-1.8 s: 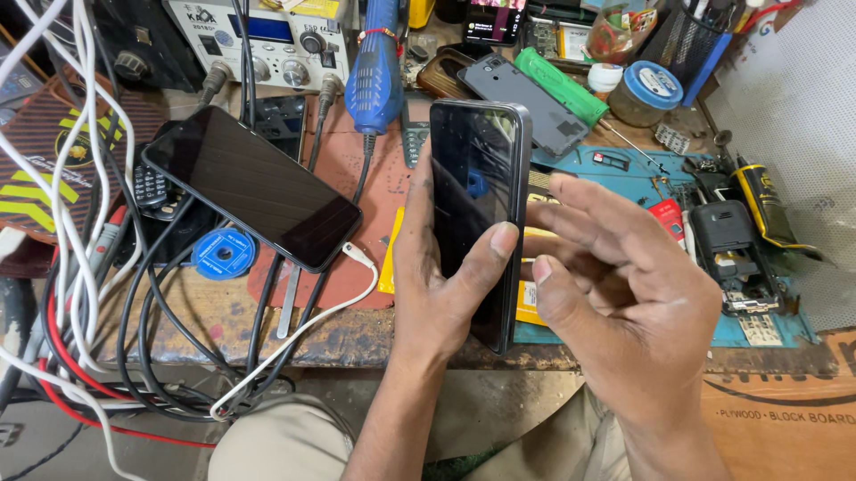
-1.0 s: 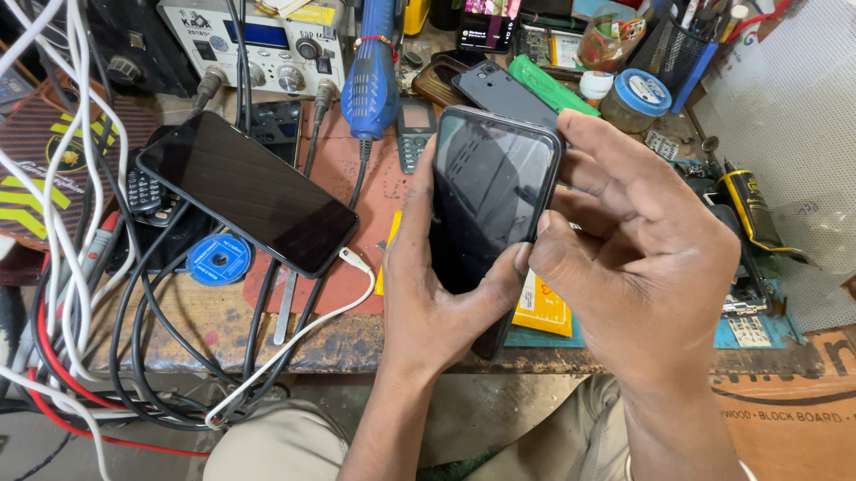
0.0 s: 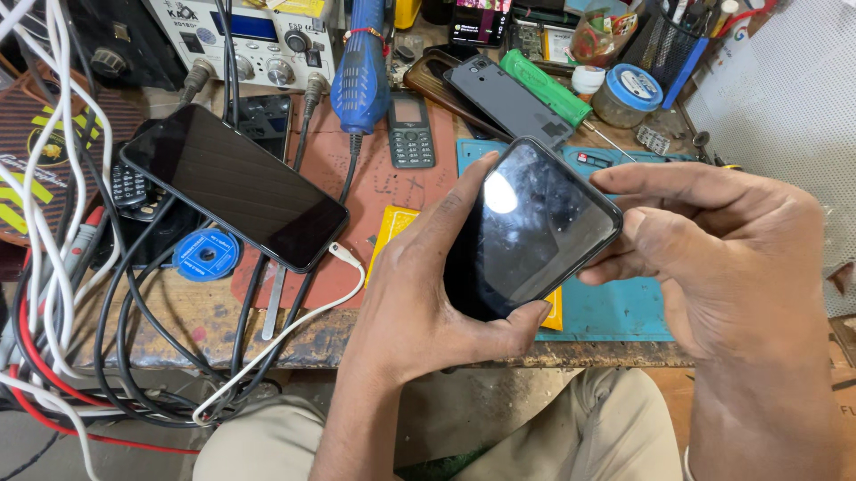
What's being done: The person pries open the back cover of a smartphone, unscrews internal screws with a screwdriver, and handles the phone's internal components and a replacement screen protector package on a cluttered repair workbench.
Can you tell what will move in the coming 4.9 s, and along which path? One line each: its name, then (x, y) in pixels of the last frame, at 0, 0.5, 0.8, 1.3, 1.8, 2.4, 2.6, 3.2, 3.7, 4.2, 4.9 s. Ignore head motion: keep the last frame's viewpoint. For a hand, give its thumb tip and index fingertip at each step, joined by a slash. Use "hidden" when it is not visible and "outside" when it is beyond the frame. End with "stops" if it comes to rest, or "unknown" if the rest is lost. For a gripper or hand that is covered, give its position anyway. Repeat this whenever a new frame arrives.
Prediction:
blue-framed smartphone without back cover: (528, 230) (463, 243) (435, 244) (413, 217) (393, 213) (391, 237) (388, 235) (387, 234) (385, 237) stops
black and gold Super OG screen protector card: (531, 204) (531, 204) (531, 204) (531, 204) (531, 204) (531, 204) (531, 204) (528, 199) (535, 200) (537, 199) (594, 166)
left hand: (533, 315)/(489, 152) (449, 241)/(511, 158) (354, 249)/(512, 176) (379, 200)/(432, 187) (352, 206)/(396, 209) (327, 218)/(421, 178) (329, 213)/(420, 172) (328, 213)/(415, 168) (324, 218)/(415, 170) stops
right hand: (641, 215)/(618, 180) (677, 173)/(674, 123) (602, 250)/(618, 196) (600, 267)/(620, 234) outside/(844, 280) (610, 220)/(621, 200) (557, 166)/(561, 154) (536, 225)/(557, 162) (544, 220)/(566, 181) (544, 216)/(569, 162) (649, 144)/(649, 136)

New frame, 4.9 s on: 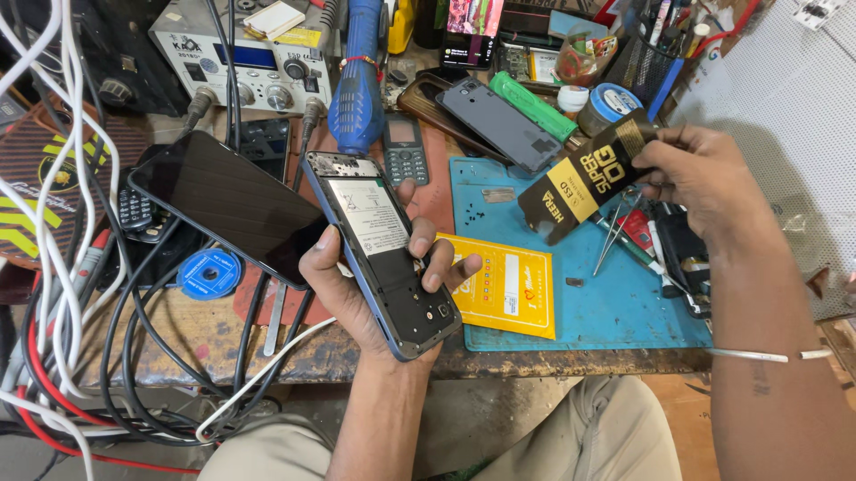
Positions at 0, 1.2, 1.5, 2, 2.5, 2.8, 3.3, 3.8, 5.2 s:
blue-framed smartphone without back cover: (380, 253) (386, 239) (401, 229) (415, 219) (439, 219) (471, 232) (481, 239) (495, 240) (494, 270)
black and gold Super OG screen protector card: (588, 176) (615, 170) (627, 171) (656, 292) (634, 367) (680, 345) (626, 333) (687, 141) (714, 384)
left hand: (321, 234)/(409, 187) (357, 223)/(395, 205) (378, 220)/(402, 226) (434, 226)/(390, 187) (489, 243)/(415, 199) (528, 262)/(424, 189) (539, 272)/(419, 195) (546, 274)/(435, 184) (554, 290)/(443, 252)
right hand: (641, 154)/(641, 146) (562, 240)/(561, 219) (563, 259)/(567, 229) (519, 286)/(541, 255) (521, 260)/(541, 242) (554, 244)/(587, 234) (553, 228)/(573, 225) (594, 188)/(623, 165) (587, 295)/(631, 289)

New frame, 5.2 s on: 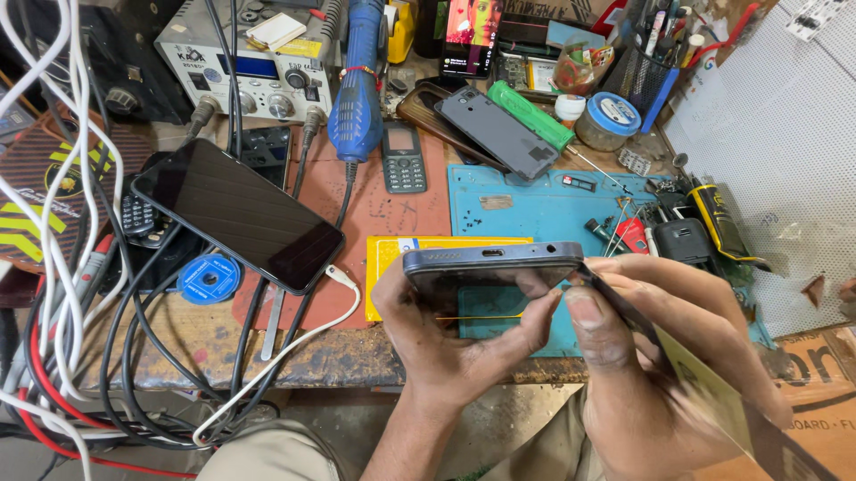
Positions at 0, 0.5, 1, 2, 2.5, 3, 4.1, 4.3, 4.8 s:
blue-framed smartphone without back cover: (491, 274) (512, 256) (511, 250) (490, 249) (418, 244) (418, 247) stops
black and gold Super OG screen protector card: (709, 387) (728, 307) (711, 253) (603, 194) (581, 227) stops
left hand: (552, 294)/(439, 255) (557, 291)/(451, 217) (557, 292)/(478, 208) (542, 286)/(440, 202) (461, 251)/(389, 204) (459, 254)/(394, 217) (455, 258)/(390, 218) (455, 258)/(391, 219) (455, 254)/(395, 223)
right hand: (584, 299)/(628, 292) (595, 236)/(628, 227) (614, 243)/(599, 197) (614, 258)/(634, 227) (476, 103)/(501, 65) (438, 65)/(470, 38) (452, 120)/(482, 88) (450, 122)/(481, 80) (443, 125)/(475, 89)

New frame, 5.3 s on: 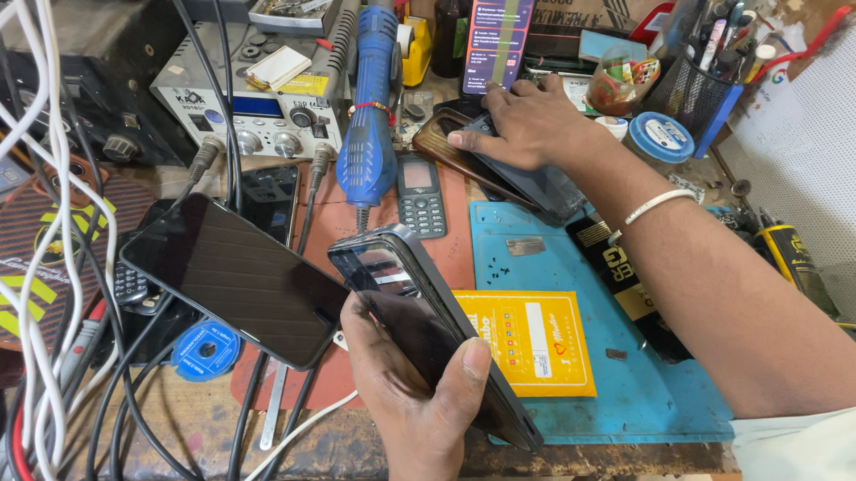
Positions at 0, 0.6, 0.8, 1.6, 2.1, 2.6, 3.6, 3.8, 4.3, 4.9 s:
blue-framed smartphone without back cover: (431, 331) (425, 330) (453, 331) (593, 441) (550, 304) (503, 359) (528, 358) (490, 339) (464, 348) (460, 353)
black and gold Super OG screen protector card: (625, 283) (625, 283) (625, 283) (625, 283) (625, 283) (625, 283) (625, 283) (625, 283) (644, 277) outside
left hand: (479, 339)/(403, 286) (483, 346)/(399, 277) (535, 389)/(421, 276) outside/(593, 340) (543, 382)/(410, 252) (527, 353)/(440, 269) (598, 419)/(452, 254) (528, 364)/(447, 252) (443, 320)/(458, 323) (451, 334)/(457, 315)
right hand: (458, 140)/(497, 87) (524, 121)/(508, 110) (590, 278)/(550, 229) (702, 448)/(649, 358) (679, 418)/(725, 345) (587, 472)/(611, 435) outside/(608, 424) (617, 464)/(655, 389) (650, 336)/(727, 267) (661, 418)/(691, 397)

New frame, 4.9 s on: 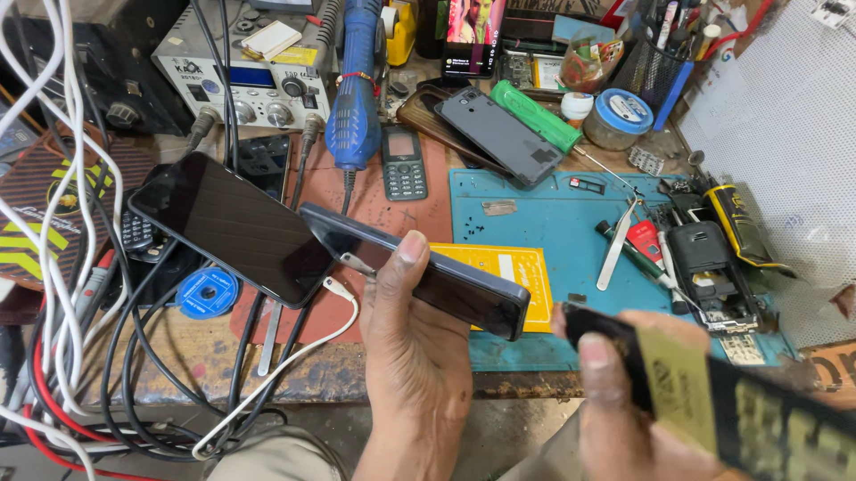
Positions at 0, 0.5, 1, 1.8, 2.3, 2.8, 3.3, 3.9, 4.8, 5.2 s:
blue-framed smartphone without back cover: (417, 271) (412, 276) (407, 281) (402, 291) (399, 295) (413, 300) (403, 314) (448, 322) (424, 267) (462, 272)
black and gold Super OG screen protector card: (716, 401) (576, 410) (563, 408) (561, 408) (538, 410) (548, 410) (595, 426) (587, 404) (552, 278) (652, 268)
left hand: (407, 249)/(417, 242) (401, 261)/(413, 255) (387, 257)/(402, 257) (397, 274)/(384, 256) (378, 275)/(402, 276) (392, 279)/(418, 283) (403, 301)/(395, 271) (509, 299)/(413, 262) (415, 242)/(432, 199) (456, 237)/(487, 233)
right hand: (599, 329)/(625, 309) (536, 366)/(570, 359) (530, 374)/(570, 369) (545, 390)/(562, 357) (524, 383)/(535, 342) (536, 375)/(559, 359) (564, 396)/(589, 391) (537, 315)/(541, 275) (576, 337)/(572, 307) (629, 287)/(642, 270)

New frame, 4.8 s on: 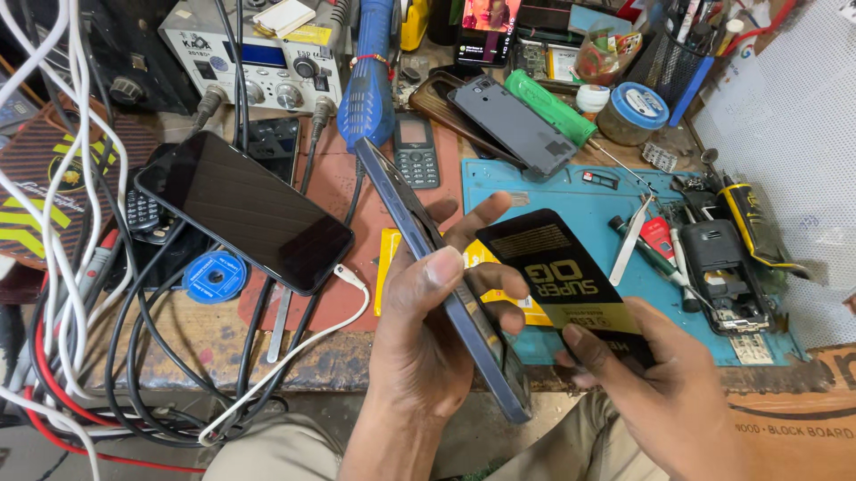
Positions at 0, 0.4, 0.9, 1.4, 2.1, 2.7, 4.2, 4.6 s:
blue-framed smartphone without back cover: (444, 278) (481, 283) (438, 263) (435, 278) (432, 286) (421, 292) (400, 276) (400, 252)
black and gold Super OG screen protector card: (564, 287) (673, 286) (709, 374) (581, 414) (543, 409) (589, 406) (679, 367) (644, 239)
left hand: (440, 256)/(452, 207) (479, 249)/(506, 243) (423, 232)/(432, 228) (407, 247)/(440, 235) (402, 268)/(445, 243) (405, 276)/(424, 282) (464, 261)/(361, 246) (388, 230)/(385, 226)
right hand: (586, 347)/(582, 316) (647, 303)/(661, 286) (625, 343)/(653, 320) (552, 383)/(588, 381) (543, 406)/(567, 368) (561, 342)/(599, 323) (559, 323)/(564, 285) (584, 301)/(614, 279)

